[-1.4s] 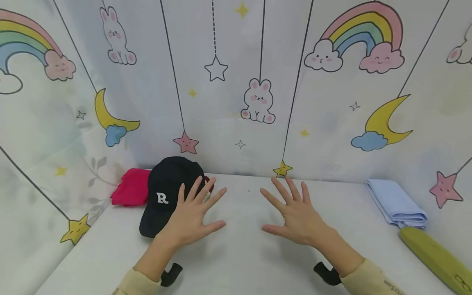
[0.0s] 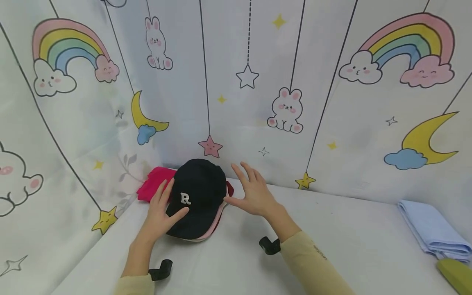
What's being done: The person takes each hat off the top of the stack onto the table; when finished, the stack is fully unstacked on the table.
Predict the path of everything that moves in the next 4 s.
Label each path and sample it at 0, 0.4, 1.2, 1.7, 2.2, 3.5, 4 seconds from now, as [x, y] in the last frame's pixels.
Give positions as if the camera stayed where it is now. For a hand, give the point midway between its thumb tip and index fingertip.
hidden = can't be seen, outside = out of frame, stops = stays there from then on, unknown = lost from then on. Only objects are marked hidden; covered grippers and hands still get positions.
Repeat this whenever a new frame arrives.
black cap with white R: [196, 197] [196, 197] [193, 197] [193, 198] [191, 189] [250, 187] [258, 196]
left hand: [180, 195] [175, 198] [172, 212] [171, 213] [169, 204] [227, 203] [238, 210]
right hand: [230, 181] [218, 176] [203, 178] [202, 176] [200, 165] [264, 164] [274, 174]

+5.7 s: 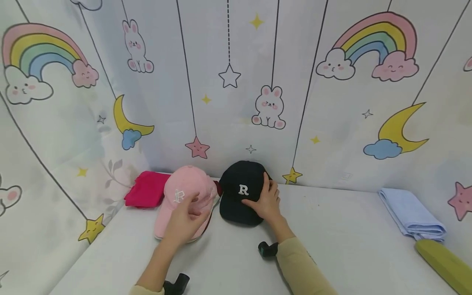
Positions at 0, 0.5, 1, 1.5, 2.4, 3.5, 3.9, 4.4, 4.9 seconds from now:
left hand: [204, 204] [182, 194] [172, 193] [164, 197] [163, 215] [162, 217] [161, 213] [162, 216] [161, 221]
right hand: [255, 187] [254, 178] [235, 168] [208, 175] [200, 190] stops

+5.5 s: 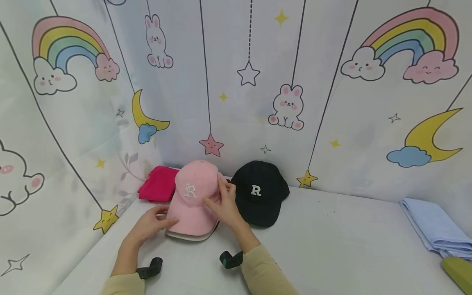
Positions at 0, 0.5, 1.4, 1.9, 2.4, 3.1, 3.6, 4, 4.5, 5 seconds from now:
pink cap with gothic R: [195, 197] [194, 190] [195, 179] [211, 175] [236, 175] [275, 175] [301, 179] [319, 184] [320, 194] [319, 199]
left hand: [174, 214] [172, 207] [173, 194] [191, 192] [216, 191] [253, 188] [279, 192] [295, 197] [298, 206] [300, 212]
right hand: [211, 187] [212, 182] [215, 170] [232, 165] [257, 166] [299, 167] [327, 171] [343, 174] [345, 182] [343, 190]

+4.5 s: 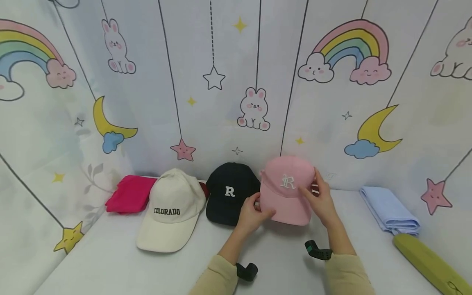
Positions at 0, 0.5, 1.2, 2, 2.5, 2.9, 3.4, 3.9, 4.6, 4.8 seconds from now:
pink cap with gothic R: [287, 189] [287, 194] [287, 198] [282, 198] stops
left hand: [269, 202] [270, 208] [271, 217] [259, 205] [256, 202] [256, 201] [243, 195] [221, 199] [179, 200] [168, 198]
right hand: [309, 177] [308, 184] [303, 193] [298, 194] [294, 193] [298, 191] [287, 181] [259, 177] [223, 182] [213, 184]

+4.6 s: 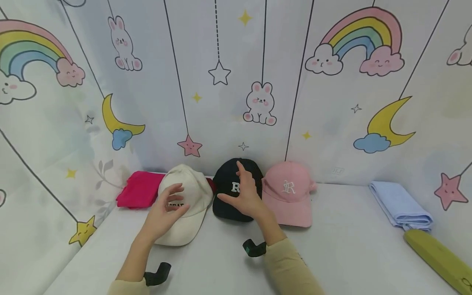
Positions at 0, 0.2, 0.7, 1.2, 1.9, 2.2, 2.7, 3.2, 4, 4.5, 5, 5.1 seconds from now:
cream COLORADO cap: [184, 202] [184, 202] [184, 202] [184, 202] [177, 204] [177, 202] [178, 193] [180, 186] [212, 181] [248, 175] [297, 174] [308, 175]
left hand: [186, 196] [175, 194] [156, 198] [157, 211] [157, 215] [157, 214] [158, 205] [159, 197] [191, 193] [226, 185] [272, 179] [283, 180]
right hand: [230, 178] [220, 180] [200, 185] [195, 194] [193, 198] [191, 195] [194, 187] [199, 179] [232, 172] [270, 168] [319, 168] [330, 169]

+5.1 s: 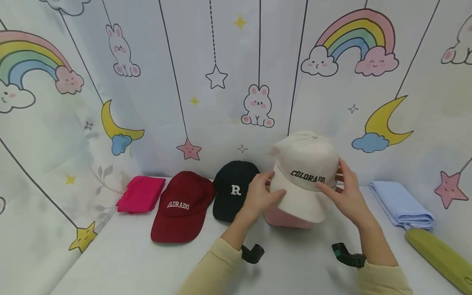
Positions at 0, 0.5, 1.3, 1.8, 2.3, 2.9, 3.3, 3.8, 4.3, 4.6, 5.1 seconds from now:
cream COLORADO cap: [305, 175] [345, 180] [343, 195] [343, 200] [350, 199] [340, 199] stops
left hand: [282, 182] [320, 189] [327, 211] [332, 217] [339, 213] [325, 210] [307, 202] [274, 196] [233, 191] [206, 192] [165, 195]
right hand: [327, 170] [370, 175] [366, 185] [358, 191] [367, 197] [352, 198] [350, 197] [359, 190] [338, 177] [306, 172] [251, 172]

